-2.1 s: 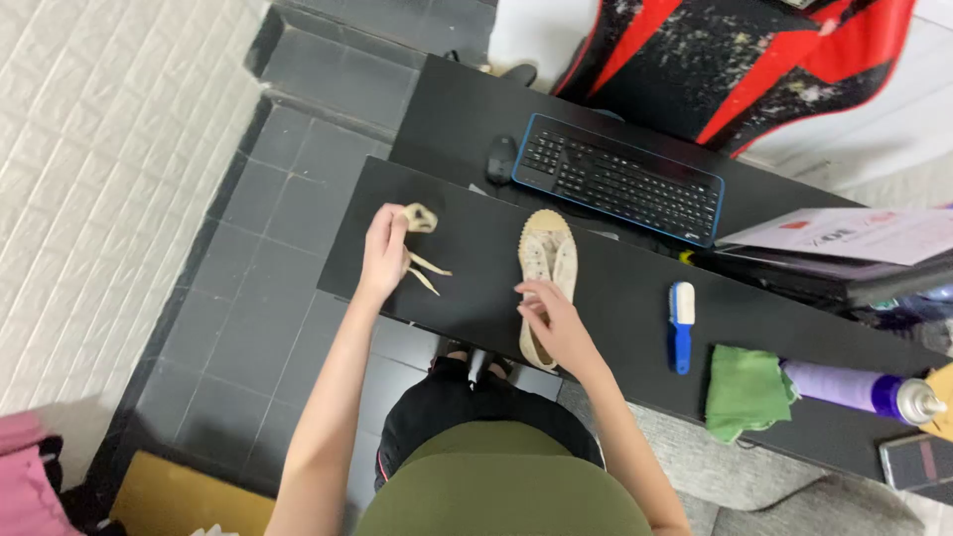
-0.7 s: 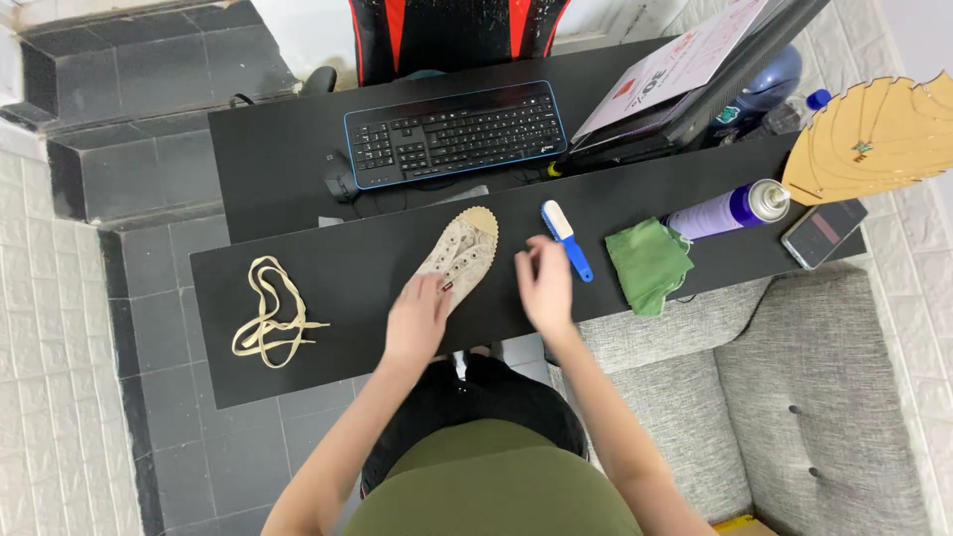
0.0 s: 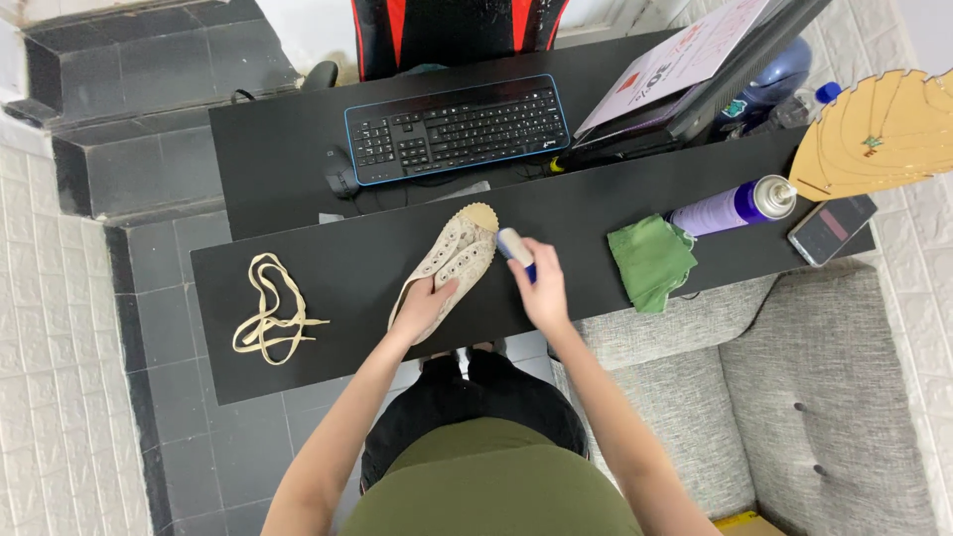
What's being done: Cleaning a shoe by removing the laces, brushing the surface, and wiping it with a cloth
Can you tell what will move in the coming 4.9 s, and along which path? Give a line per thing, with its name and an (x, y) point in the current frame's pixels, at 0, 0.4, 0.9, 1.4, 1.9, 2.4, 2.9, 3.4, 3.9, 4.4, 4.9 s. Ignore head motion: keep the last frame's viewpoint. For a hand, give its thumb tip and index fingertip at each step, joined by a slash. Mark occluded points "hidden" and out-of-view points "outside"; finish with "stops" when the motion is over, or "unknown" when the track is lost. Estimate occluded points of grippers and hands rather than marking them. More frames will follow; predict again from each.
beige floral canvas shoe: (445, 271) (453, 268) (452, 269) (446, 259) (445, 260) (441, 255) (447, 245) (454, 229) (456, 200) (452, 175) (462, 182)
blue and white shoe brush: (520, 256) (472, 277) (500, 247) (465, 267) (484, 238) (445, 290) (483, 227) (494, 191) (492, 231) (484, 301) (504, 308)
left hand: (464, 278)/(453, 274) (440, 262)/(450, 265) (445, 256)/(460, 263) (436, 239)/(453, 249) (438, 241)/(455, 249) (426, 234)/(449, 243) (434, 229)/(458, 235) (432, 208)/(471, 204) (416, 197)/(455, 183) (407, 185)/(439, 162) (418, 186)/(452, 167)
right hand: (510, 259)/(521, 241) (467, 285)/(473, 265) (494, 254)/(502, 245) (460, 276)/(462, 259) (483, 246)/(487, 234) (444, 301)/(437, 286) (480, 234)/(485, 219) (489, 199)/(498, 176) (488, 241)/(488, 220) (478, 309)/(473, 291) (495, 313)/(492, 298)

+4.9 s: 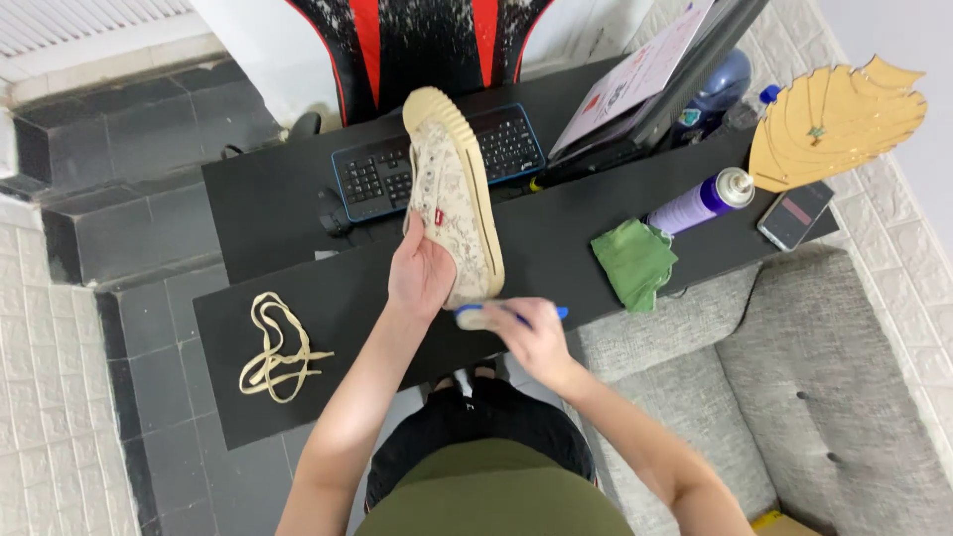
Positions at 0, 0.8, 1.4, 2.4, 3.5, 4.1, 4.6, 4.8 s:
beige floral canvas shoe: (453, 201) (459, 248) (440, 291) (445, 284) (443, 281) (445, 282) (451, 276) (444, 285)
blue and white shoe brush: (503, 316) (481, 322) (507, 297) (495, 247) (473, 276) (482, 256) (488, 246) (483, 262)
left hand: (412, 208)/(441, 189) (439, 254)/(454, 244) (445, 291)/(453, 288) (436, 251)/(466, 258) (427, 254)/(461, 256) (428, 255)/(461, 255) (434, 254)/(464, 257) (454, 249)/(469, 249)
right hand: (495, 321)/(491, 307) (472, 333)/(469, 311) (504, 303)/(505, 282) (499, 249)/(497, 238) (467, 286)/(467, 269) (473, 270)/(476, 257) (481, 252)/(490, 240) (472, 268)/(477, 254)

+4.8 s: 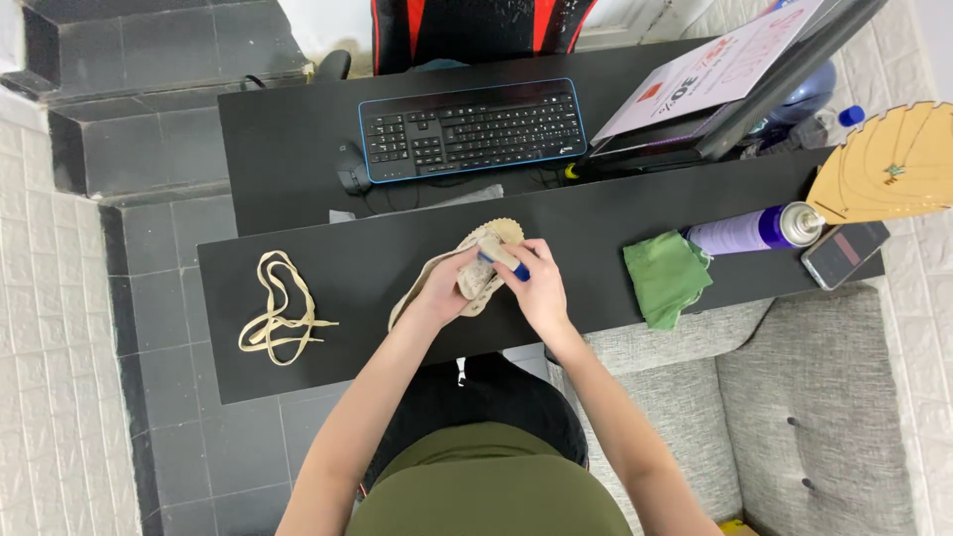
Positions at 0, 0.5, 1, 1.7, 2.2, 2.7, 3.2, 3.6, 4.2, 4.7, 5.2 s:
blue and white shoe brush: (508, 261) (503, 260) (521, 271) (547, 267) (527, 268) (503, 290) (555, 248) (533, 244) (513, 254) (532, 246) (536, 239)
left hand: (479, 242)/(493, 242) (472, 250)/(487, 252) (478, 256)/(492, 255) (475, 261)/(486, 260) (479, 260)/(490, 260) (468, 255)/(483, 258) (468, 252)/(482, 260) (487, 315)/(454, 271) (447, 319)/(450, 303) stops
right hand: (495, 266)/(502, 251) (494, 269)/(504, 253) (506, 282)/(501, 262) (541, 273)/(539, 256) (511, 281)/(511, 267) (484, 298)/(484, 282) (540, 250)/(551, 240) (530, 252)/(533, 232) (510, 263)/(513, 249) (529, 253)/(527, 236) (533, 247)/(535, 229)

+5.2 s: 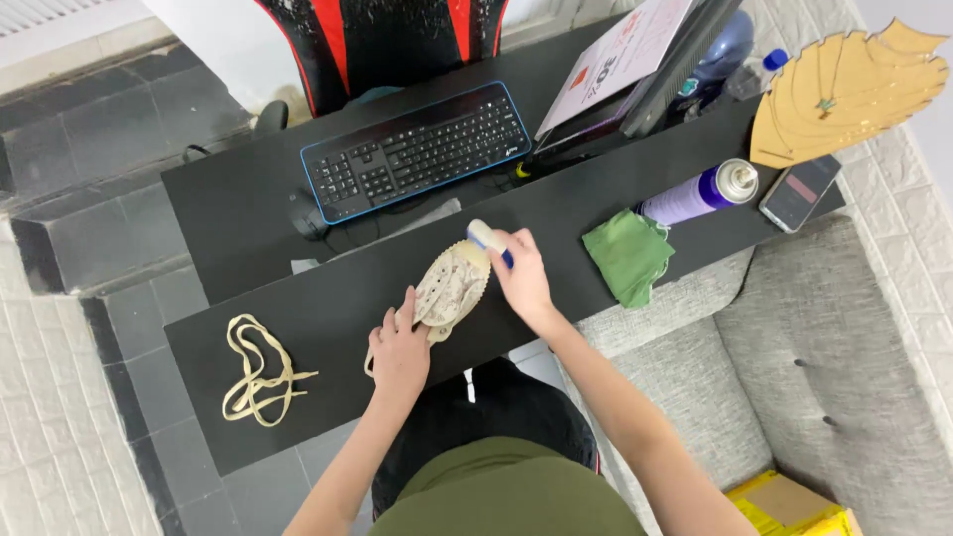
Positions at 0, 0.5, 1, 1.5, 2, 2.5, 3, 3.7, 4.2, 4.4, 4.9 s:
beige floral canvas shoe: (436, 302) (436, 301) (437, 303) (437, 309) (438, 307) (440, 308) (438, 307) (439, 306) (431, 285) (433, 281) (426, 278)
blue and white shoe brush: (494, 244) (476, 239) (470, 234) (474, 251) (494, 275) (506, 275) (517, 293) (533, 290) (515, 280) (487, 295) (496, 285)
left hand: (425, 335)/(424, 324) (425, 338)/(425, 323) (428, 336)/(425, 325) (428, 335)/(425, 326) (428, 334)/(424, 326) (425, 337)/(420, 336) (425, 331)/(419, 333) (425, 332)/(422, 334) (389, 297)/(393, 278) (466, 330)/(415, 288) (448, 353)/(400, 296)
right hand: (493, 253)/(492, 235) (474, 245)/(471, 234) (465, 237)/(466, 229) (470, 260)/(468, 240) (491, 282)/(494, 261) (500, 278)/(503, 260) (513, 298)/(515, 279) (530, 295)/(530, 280) (514, 284)/(514, 268) (481, 298)/(481, 277) (492, 299)/(495, 273)

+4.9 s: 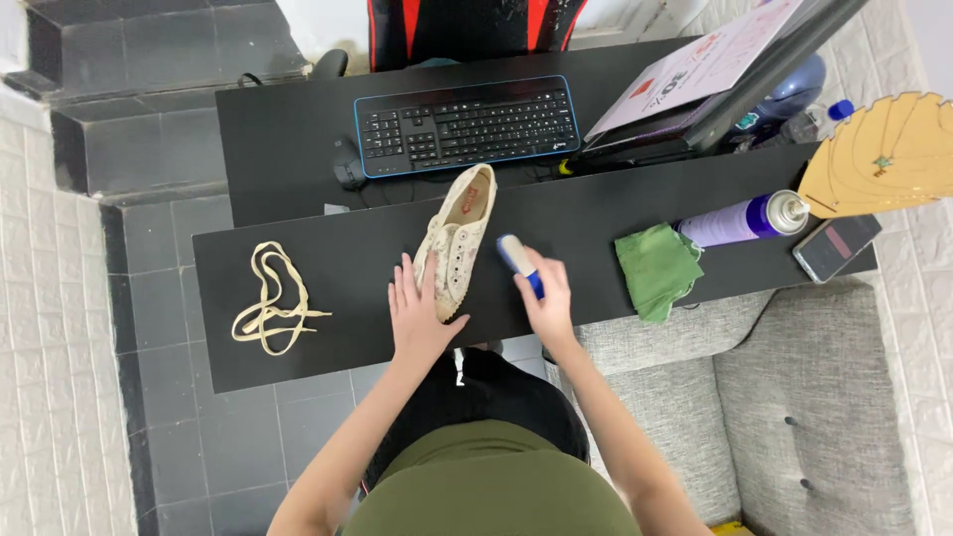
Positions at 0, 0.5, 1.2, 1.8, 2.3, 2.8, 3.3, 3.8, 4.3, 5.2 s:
blue and white shoe brush: (524, 264) (476, 249) (441, 301) (480, 261) (457, 299) (480, 261) (457, 294) (537, 247) (567, 249) (531, 217)
left hand: (461, 321)/(429, 254) (443, 313)/(407, 235) (436, 319)/(418, 243) (433, 322)/(424, 250) (430, 323)/(426, 255) (431, 324)/(425, 256) (431, 322)/(426, 254) (459, 292)/(464, 249) (491, 243)/(475, 247) (473, 218)/(471, 223)
right hand: (518, 276)/(526, 251) (476, 260)/(483, 251) (444, 313)/(442, 299) (478, 272)/(487, 269) (454, 311)/(458, 298) (482, 273)/(480, 256) (454, 308)/(461, 298) (532, 257)/(540, 233) (564, 259)/(575, 237) (529, 224)/(539, 207)

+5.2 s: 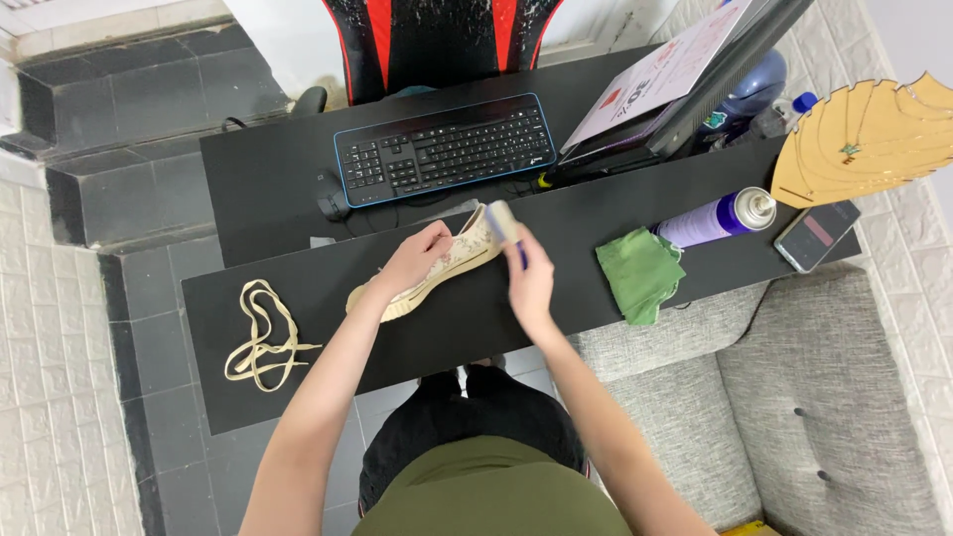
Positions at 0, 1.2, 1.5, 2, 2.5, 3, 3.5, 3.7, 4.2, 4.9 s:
beige floral canvas shoe: (432, 268) (435, 276) (429, 275) (426, 269) (438, 277) (443, 281) stops
blue and white shoe brush: (509, 235) (483, 257) (445, 295) (440, 291) (454, 273) (446, 310) (458, 299) (464, 300) (531, 248) (518, 235)
left hand: (453, 241)/(452, 245) (437, 256)/(444, 260) (418, 245)/(428, 244) (402, 241)/(416, 243) (416, 245)/(427, 251) (423, 251)/(431, 261) (437, 258)/(439, 266) (438, 260)/(443, 267) (419, 252)/(431, 261) (437, 259)/(455, 271)
right hand: (508, 242)/(516, 225) (480, 264)/(486, 243) (446, 310)/(445, 290) (440, 304)/(442, 282) (453, 283)/(457, 273) (453, 319)/(451, 310) (457, 307)/(450, 296) (463, 309)/(456, 293) (510, 275)/(529, 256) (459, 285)/(496, 234)

